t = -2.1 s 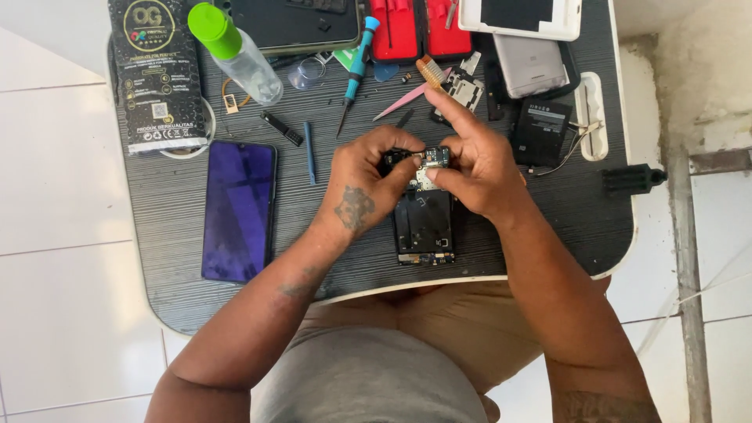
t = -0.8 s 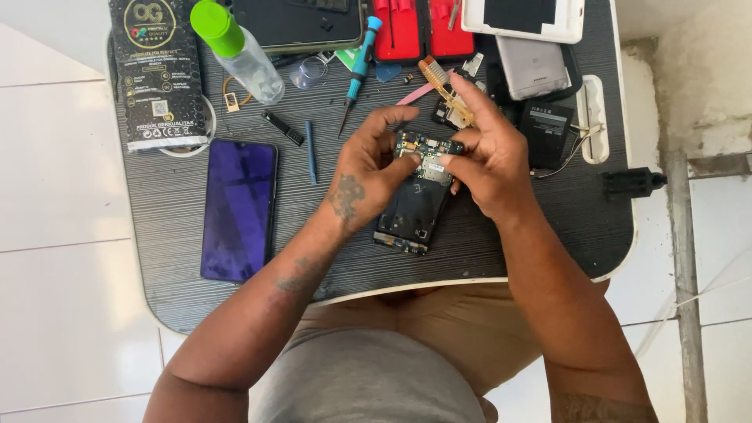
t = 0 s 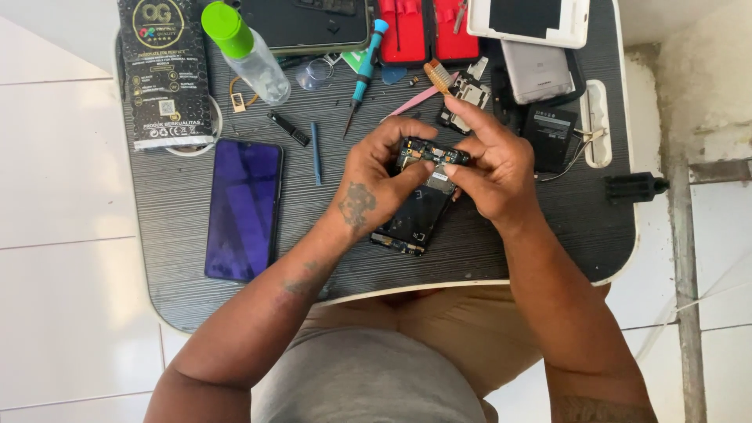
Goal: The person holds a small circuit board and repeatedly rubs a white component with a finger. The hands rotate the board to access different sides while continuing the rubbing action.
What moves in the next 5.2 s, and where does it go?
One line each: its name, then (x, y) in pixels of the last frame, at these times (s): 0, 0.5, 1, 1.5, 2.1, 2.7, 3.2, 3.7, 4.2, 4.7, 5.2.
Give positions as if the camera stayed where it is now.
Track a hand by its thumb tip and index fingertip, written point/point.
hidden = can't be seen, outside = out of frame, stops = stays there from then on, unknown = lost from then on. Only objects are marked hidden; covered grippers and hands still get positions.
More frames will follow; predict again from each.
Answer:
opened black smartphone with exposed circuit board: (417, 197) (416, 200) (412, 199) (418, 201) (417, 202) (419, 204) (419, 204) (419, 198) (428, 187) (428, 183) (435, 188)
left hand: (428, 162)/(433, 127) (428, 159)/(434, 135) (417, 159)/(423, 134) (414, 157)/(420, 124) (416, 157)/(421, 123) (414, 156)/(417, 121) (419, 164)/(416, 114) (415, 158)/(411, 92) (419, 153)/(410, 114) (410, 134)/(413, 153) (426, 144)/(418, 163)
right hand: (445, 168)/(448, 103) (443, 170)/(438, 120) (434, 166)/(434, 124) (430, 156)/(435, 140) (436, 149)/(436, 145) (435, 148)/(434, 146) (437, 147)/(436, 149) (448, 155)/(451, 112) (448, 154)/(447, 112) (449, 153)/(453, 98) (442, 159)/(446, 147)

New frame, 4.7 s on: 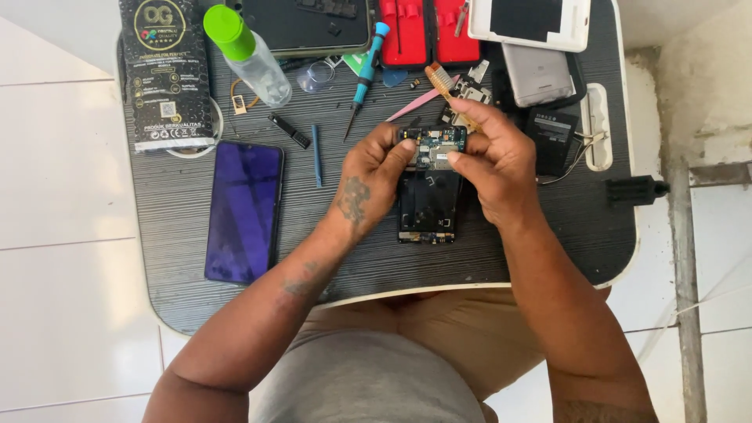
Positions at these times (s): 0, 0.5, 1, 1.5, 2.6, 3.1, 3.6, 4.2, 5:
left hand: (410, 137)/(414, 156) (427, 147)/(419, 166) (411, 133)/(413, 160) (418, 139)/(414, 154) (427, 146)/(427, 161) (424, 145)/(429, 154) (434, 152)/(435, 138) (435, 151)/(430, 133) (430, 149)/(428, 137)
right hand: (449, 156)/(454, 101) (442, 162)/(446, 150) (463, 152)/(454, 157) (435, 163)/(441, 154) (445, 164)/(449, 157) (443, 165)/(448, 162) (440, 167)/(448, 167) (443, 169)/(449, 167) (438, 173)/(443, 171)

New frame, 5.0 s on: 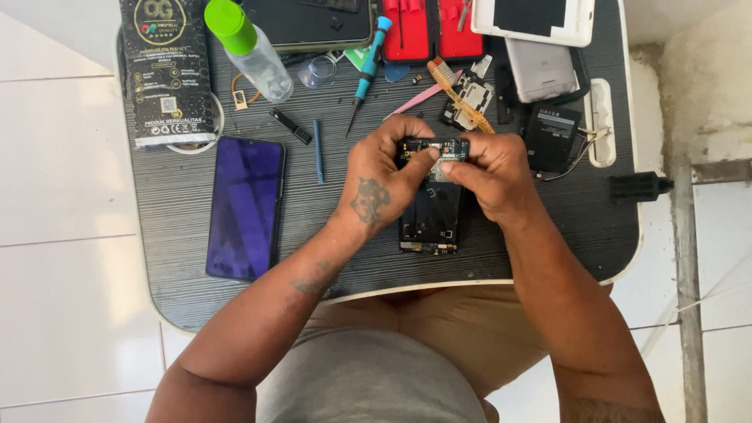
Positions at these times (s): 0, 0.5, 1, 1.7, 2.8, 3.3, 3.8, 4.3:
opened black smartphone with exposed circuit board: (431, 195) (434, 191) (431, 193) (431, 190) (431, 190) (436, 186) (440, 184) (444, 180)
left hand: (434, 144)/(432, 132) (430, 143)/(433, 127) (427, 145)/(431, 131) (431, 149)/(431, 132) (434, 148)/(430, 141) (433, 143)/(434, 124) (421, 133)/(430, 126) (426, 142)/(432, 117)
right hand: (441, 169)/(446, 167) (441, 164)/(446, 162) (439, 166)/(441, 163) (437, 162)/(443, 163) (438, 164)/(442, 162) (446, 159)/(449, 156) (453, 154)/(452, 145) (454, 152)/(453, 143)

